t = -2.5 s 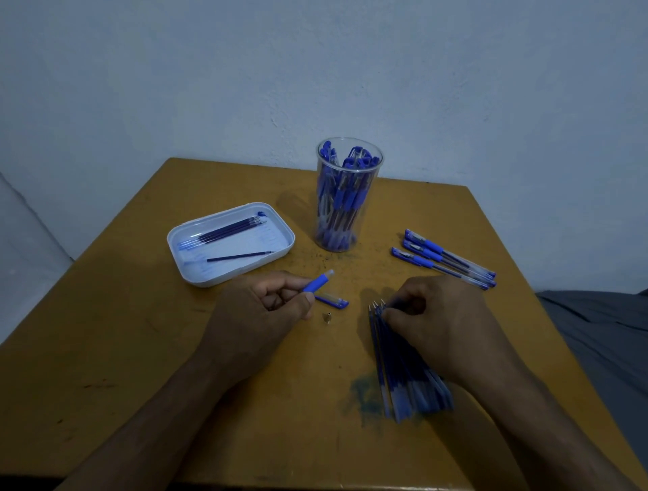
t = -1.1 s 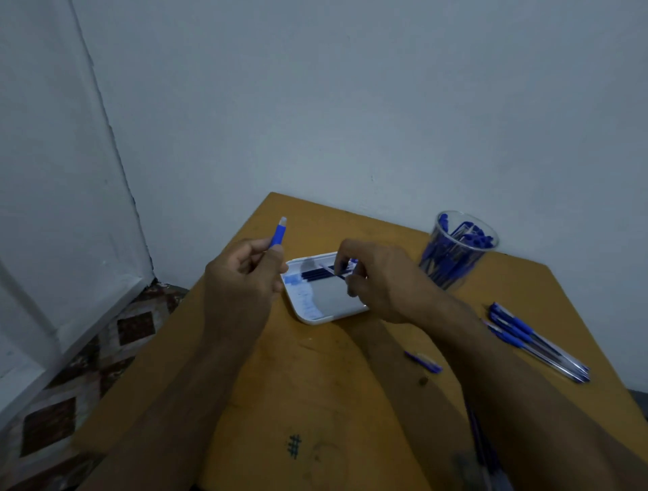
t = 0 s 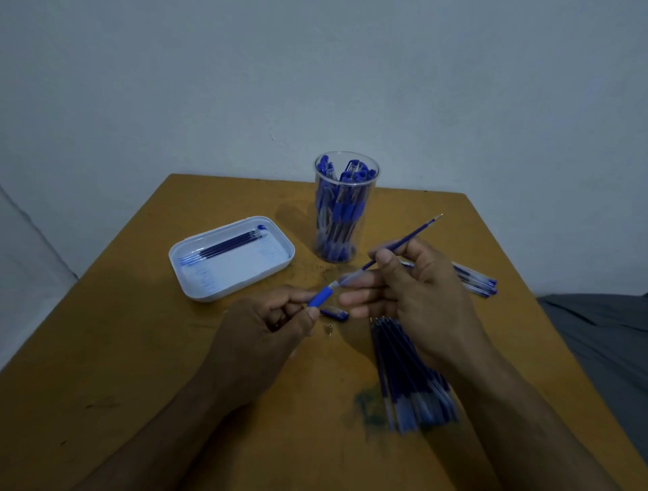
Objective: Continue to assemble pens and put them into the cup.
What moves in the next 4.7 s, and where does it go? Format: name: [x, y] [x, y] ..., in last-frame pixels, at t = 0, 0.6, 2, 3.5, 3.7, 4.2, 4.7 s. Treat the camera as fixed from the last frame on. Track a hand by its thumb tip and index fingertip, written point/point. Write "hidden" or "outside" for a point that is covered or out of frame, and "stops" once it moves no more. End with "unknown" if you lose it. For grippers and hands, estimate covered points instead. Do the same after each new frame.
blue ink refill: [391, 248] [390, 247] [331, 272] hidden hidden hidden hidden
small metal pen tip cone: [329, 331] [329, 331] hidden [350, 291] [347, 292] [346, 294] [338, 277]
right hand: [383, 250]/[373, 257] [382, 249]/[372, 256] [342, 302]/[334, 299] [351, 291]/[346, 288] [353, 267]/[354, 307] [346, 283]/[344, 291] [339, 278]/[338, 276]

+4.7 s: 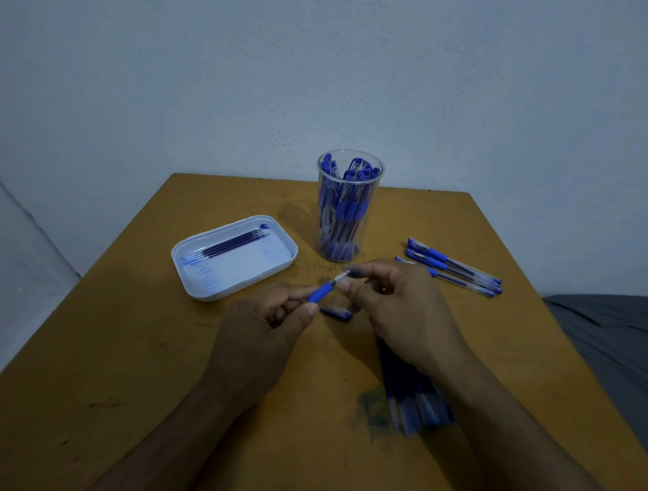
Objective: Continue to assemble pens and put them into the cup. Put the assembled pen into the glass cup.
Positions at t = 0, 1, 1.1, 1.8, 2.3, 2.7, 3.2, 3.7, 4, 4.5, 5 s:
clear pen with blue grip: [319, 294] [320, 292] [322, 293] [323, 295] [321, 297] [370, 256] [403, 116] [348, 153] [339, 201] hidden hidden
clear pen with blue grip: [446, 277] [446, 277] [446, 277] [446, 277] [446, 277] [446, 277] [446, 277] [446, 277] [446, 277] [446, 277] [421, 266]
blue and clear pen cap: [337, 313] [370, 264] [372, 264] [361, 276] [359, 279] [416, 221] [488, 10] [359, 95] hidden hidden hidden
left hand: [311, 306]/[319, 284] [311, 307]/[319, 275] [313, 307]/[320, 275] [316, 305]/[324, 276] [312, 306]/[322, 282] [325, 305]/[324, 258] [338, 299]/[334, 265] stops
right hand: [343, 278]/[341, 275] [378, 259]/[381, 254] [381, 260]/[382, 254] [368, 274]/[368, 266] [352, 278]/[364, 264] [403, 224]/[415, 199] [451, 58]/outside [354, 114]/[354, 88] [350, 166]/[341, 177] [415, 231]/[405, 223] [412, 268]/[407, 256]

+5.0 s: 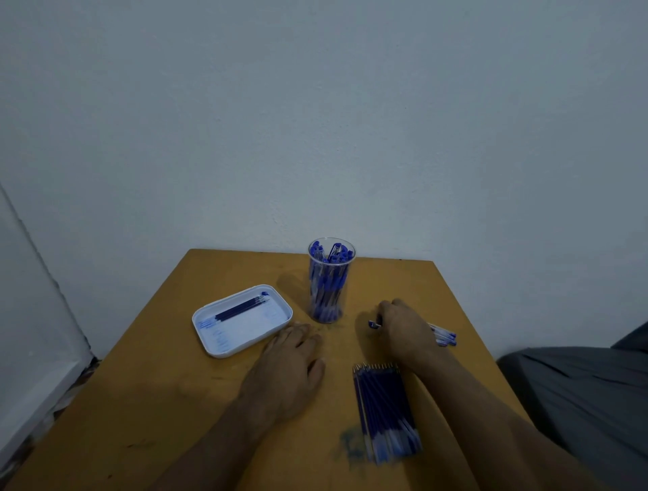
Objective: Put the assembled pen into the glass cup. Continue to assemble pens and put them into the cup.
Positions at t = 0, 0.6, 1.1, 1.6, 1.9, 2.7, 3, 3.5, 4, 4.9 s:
clear pen with blue grip: [379, 326] [310, 376] [310, 344] [313, 348] [312, 352] [301, 346] [307, 353] [312, 363] stops
blue and clear pen cap: [374, 325] [327, 334] [329, 343] [331, 344] [332, 346] [330, 355] [325, 363] stops
small metal pen tip cone: hidden hidden hidden hidden hidden [315, 336] [327, 345] [332, 362] stops
left hand: [324, 354]/[321, 327] [318, 339]/[321, 366] [320, 358]/[323, 365] [317, 357]/[321, 372] [317, 358]/[319, 379] [302, 352]/[316, 349] [312, 367]/[315, 352] [319, 380]/[321, 363] [317, 371]/[317, 363] [317, 374]/[319, 365]
right hand: [383, 326]/[380, 317] [319, 336]/[320, 339] [323, 345]/[322, 347] [327, 345]/[328, 346] [329, 347]/[329, 348] [334, 357]/[333, 349] [328, 362]/[325, 360] [330, 338]/[336, 368] [327, 348]/[328, 351] [336, 353]/[335, 357]

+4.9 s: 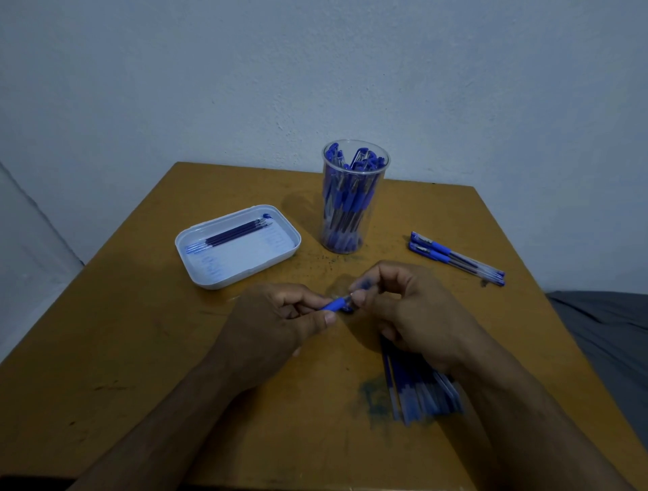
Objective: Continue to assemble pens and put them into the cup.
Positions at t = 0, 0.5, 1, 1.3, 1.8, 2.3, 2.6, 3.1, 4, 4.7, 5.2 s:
clear pen with blue grip: [332, 306] [328, 298] [315, 280] [315, 282] [322, 292] [327, 299] [326, 295] [328, 297] [329, 297] [288, 261] [132, 214]
blue ink refill: hidden [350, 281] [331, 264] [332, 265] [351, 269] [394, 255] [426, 302] [428, 353] hidden hidden hidden
small metal pen tip cone: [353, 297] [364, 275] [353, 294] [347, 305] [337, 323] stops
left hand: [332, 315]/[334, 305] [325, 305]/[327, 298] [313, 288]/[313, 284] [314, 291]/[315, 284] [315, 302]/[324, 285] [319, 307]/[329, 291] [316, 304]/[326, 289] [318, 306]/[328, 291] [318, 307]/[330, 294] [280, 271]/[288, 261] [129, 223]/[128, 212]
right hand: [357, 290]/[355, 296] [367, 274]/[364, 275] [330, 317]/[328, 306] [329, 317]/[331, 305] [364, 258]/[357, 262] [413, 239]/[405, 238] [413, 258]/[402, 256] [415, 307]/[414, 311] [412, 312]/[411, 315] [339, 289]/[343, 291] [227, 239]/[218, 230]

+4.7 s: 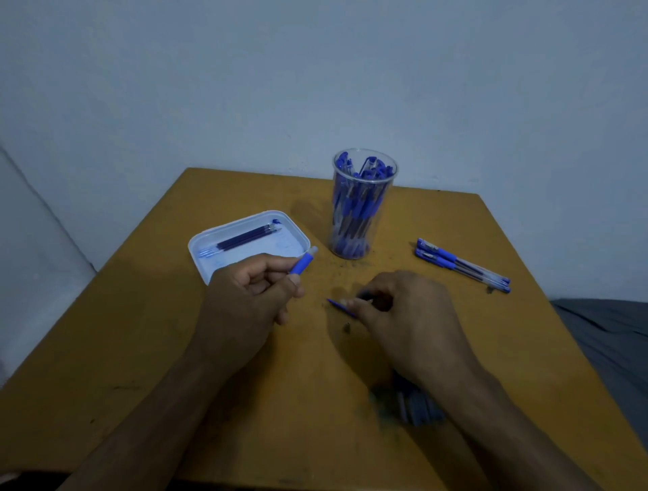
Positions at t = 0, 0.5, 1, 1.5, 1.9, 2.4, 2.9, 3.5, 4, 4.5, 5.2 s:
clear pen with blue grip: [300, 266] [149, 219] [127, 218] [132, 218] [168, 221] [289, 253] [336, 286] [340, 289] [338, 288] [340, 291] [333, 284]
blue ink refill: hidden hidden hidden [230, 243] [238, 241] [330, 245] [423, 244] [410, 243] [408, 244] [377, 265] [353, 268]
left hand: [292, 276]/[299, 265] [147, 227]/[146, 217] [124, 227]/[122, 216] [133, 227]/[124, 216] [164, 232]/[166, 220] [280, 265]/[287, 253] [327, 296]/[337, 279] [333, 300]/[343, 281] [330, 299]/[340, 278] [333, 303]/[342, 282] [322, 295]/[332, 278]
right hand: [349, 294]/[352, 296] [238, 243]/[229, 234] [231, 241]/[226, 238] [229, 247]/[231, 244] [239, 237]/[231, 229] [328, 259]/[324, 248] [406, 246]/[402, 261] [392, 250]/[387, 258] [388, 250]/[384, 258] [363, 268]/[364, 283] [360, 298]/[353, 299]

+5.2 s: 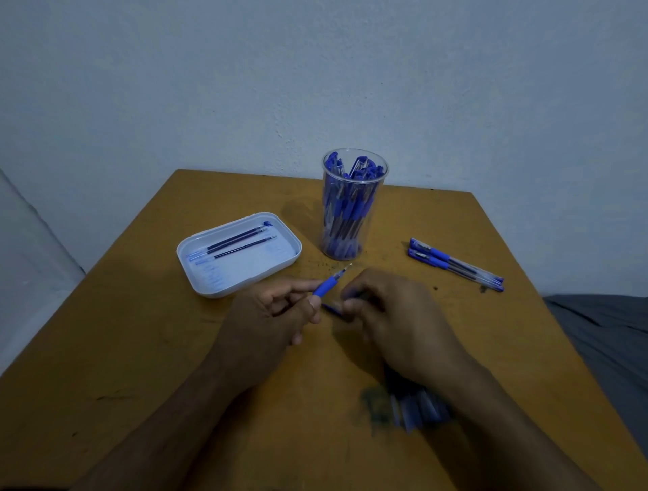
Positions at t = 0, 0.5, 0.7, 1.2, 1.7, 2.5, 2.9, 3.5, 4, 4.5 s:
clear pen with blue grip: [324, 288] [331, 298] [332, 300] [333, 302] [334, 303] [332, 309] [309, 274] [314, 279] [328, 294] [330, 297]
blue and clear pen cap: [335, 310] [335, 310] [335, 310] [335, 310] [335, 310] [335, 310] [335, 310] [348, 288] [367, 272] [361, 278]
small metal pen tip cone: hidden [363, 278] [357, 287] [353, 291] [355, 292] [355, 300] [327, 253] [334, 259] [353, 277] hidden
left hand: [313, 298]/[323, 281] [320, 309]/[334, 289] [321, 310]/[334, 290] [322, 313]/[334, 289] [323, 313]/[335, 289] [327, 318]/[336, 290] [302, 287]/[310, 267] [308, 291]/[314, 270] [321, 306]/[329, 277] [324, 306]/[333, 277]
right hand: [351, 301]/[344, 302] [372, 276]/[368, 274] [366, 282]/[360, 281] [361, 276]/[360, 290] [359, 285]/[358, 292] [354, 284]/[364, 306] [340, 287]/[341, 276] [345, 286]/[344, 279] [375, 267]/[379, 259] [369, 277]/[372, 267]

